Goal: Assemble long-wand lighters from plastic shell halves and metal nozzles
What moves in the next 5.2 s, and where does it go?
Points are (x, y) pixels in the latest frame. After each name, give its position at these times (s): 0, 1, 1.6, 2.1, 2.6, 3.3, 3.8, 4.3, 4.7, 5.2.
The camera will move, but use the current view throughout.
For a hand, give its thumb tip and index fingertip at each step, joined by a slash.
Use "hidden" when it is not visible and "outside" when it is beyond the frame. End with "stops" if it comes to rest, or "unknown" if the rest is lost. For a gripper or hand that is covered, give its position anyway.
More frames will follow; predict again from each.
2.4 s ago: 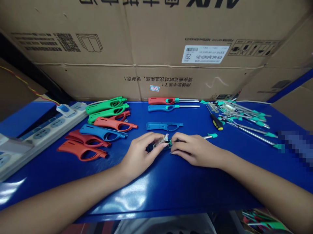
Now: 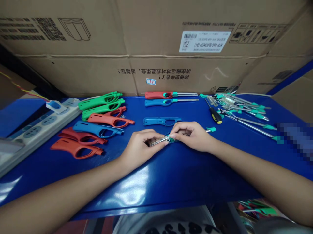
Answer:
left hand: (167, 143)/(167, 140) (166, 141)/(167, 139) (166, 142)/(167, 138) (166, 141)/(167, 139) (166, 142)/(166, 138) (161, 145)/(161, 143) (162, 147)/(162, 146) (161, 145)/(161, 145) (159, 143)/(162, 144) (159, 143)/(162, 141)
right hand: (169, 137)/(171, 139) (168, 137)/(173, 137) (167, 135)/(173, 136) (169, 136)/(173, 138) (171, 134)/(173, 138) (173, 127)/(171, 130) (173, 136)/(167, 135) (174, 145)/(166, 142) (175, 146)/(166, 141) (179, 130)/(168, 127)

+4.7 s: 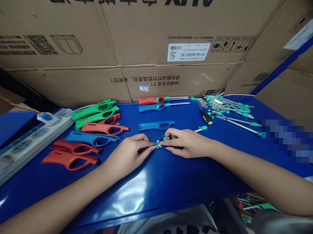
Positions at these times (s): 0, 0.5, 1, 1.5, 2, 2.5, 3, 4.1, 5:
blue plastic shell half: (156, 125) (155, 126) (164, 123) (162, 134) (162, 137) (162, 138) (161, 140) (161, 136) (160, 136)
left hand: (154, 148)/(158, 148) (154, 147)/(157, 145) (151, 143)/(153, 138) (152, 142)/(157, 132) (151, 143)/(156, 134) (152, 145)/(156, 137) (152, 146)/(154, 138) (152, 143)/(153, 136) (153, 145)/(156, 133)
right hand: (169, 149)/(161, 145) (173, 133)/(162, 131) (176, 127)/(178, 126) (173, 132)/(170, 129) (174, 141)/(167, 133) (173, 144)/(167, 135) (173, 144)/(167, 135) (176, 137)/(174, 135) (175, 141)/(174, 141)

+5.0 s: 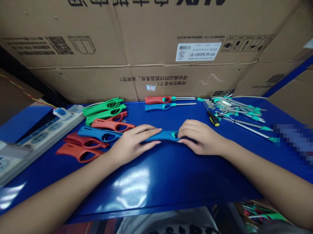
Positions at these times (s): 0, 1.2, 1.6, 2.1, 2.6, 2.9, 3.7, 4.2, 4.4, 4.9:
blue lighter body with metal nozzle: (169, 137) (165, 124) (168, 133) (168, 134) (171, 136) (172, 139) stops
blue plastic shell half: (165, 135) (161, 125) (165, 133) (164, 133) (167, 136) (168, 139) stops
black and yellow screwdriver: (212, 118) (212, 118) (212, 118) (212, 118) (212, 118) (203, 116) (182, 113) (142, 122) (140, 117) (154, 111)
red plastic lighter shell: (112, 125) (112, 125) (112, 125) (112, 125) (112, 125) (112, 125) (98, 121) (86, 122) (86, 123) (80, 123)
left hand: (158, 144)/(162, 132) (153, 132)/(154, 126) (158, 141)/(161, 135) (158, 142)/(160, 137) (160, 144)/(164, 135) (160, 146)/(165, 134) (120, 125)/(126, 124) (110, 120)/(114, 115) (114, 122)/(115, 116) (123, 120)/(124, 115)
right hand: (180, 141)/(179, 141) (196, 119)/(194, 118) (184, 132)/(181, 129) (185, 133)/(183, 132) (184, 136)/(186, 138) (193, 122)/(200, 119) (180, 115)/(178, 111) (141, 124)/(140, 120) (139, 120)/(139, 116) (158, 108)/(156, 107)

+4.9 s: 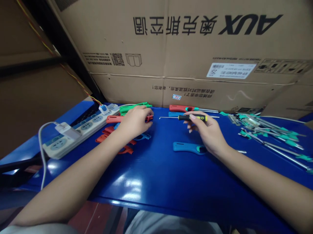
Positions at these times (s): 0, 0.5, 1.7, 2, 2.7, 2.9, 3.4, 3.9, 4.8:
black and yellow screwdriver: (189, 118) (219, 128) (226, 132) (226, 132) (225, 136) (226, 134) (207, 116) (205, 118) (208, 125)
tiny metal screw: (160, 118) (179, 128) (187, 147) (188, 148) (188, 149) (189, 149) (192, 148) (189, 146) hidden
left hand: (152, 121)/(153, 117) (176, 127)/(182, 135) (187, 148)/(185, 147) (187, 149)/(186, 149) (187, 150)/(189, 151) (188, 151)/(189, 152) (190, 152)/(189, 151) (182, 153)/(186, 146) (186, 157)/(189, 147)
right hand: (190, 116)/(186, 115) (221, 124)/(215, 124) (229, 121)/(225, 128) (228, 121)/(224, 129) (227, 128)/(222, 133) (225, 127)/(218, 124) (197, 125)/(196, 97) (194, 120)/(198, 98) (196, 127)/(202, 108)

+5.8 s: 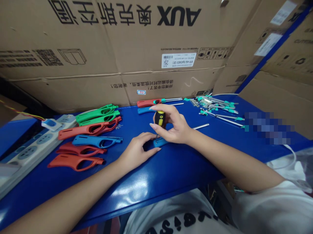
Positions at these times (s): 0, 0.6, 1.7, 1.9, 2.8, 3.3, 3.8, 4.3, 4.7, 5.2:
right hand: (153, 127)/(151, 109) (153, 129)/(150, 111) (150, 125)/(145, 109) (157, 117)/(144, 109) (150, 128)/(145, 111) (155, 117)/(145, 110) (153, 123)/(147, 114) (153, 127)/(152, 119) (157, 118)/(150, 112) (155, 122)/(146, 114)

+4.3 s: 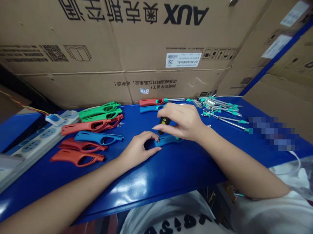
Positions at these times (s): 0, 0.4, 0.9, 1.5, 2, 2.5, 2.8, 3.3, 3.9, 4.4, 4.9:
black and yellow screwdriver: (163, 124) (161, 120) (158, 122) (157, 119) (158, 119) (162, 122) (162, 121) (162, 121) (162, 121) (160, 120) (157, 121)
right hand: (155, 126)/(155, 118) (159, 117)/(152, 111) (158, 121)/(148, 113) (158, 117)/(149, 109) (158, 116)/(150, 111) (153, 130)/(151, 117) (155, 121)/(150, 110) (163, 116)/(150, 110) (158, 120)/(153, 112) (159, 115)/(155, 112) (159, 117)/(149, 114)

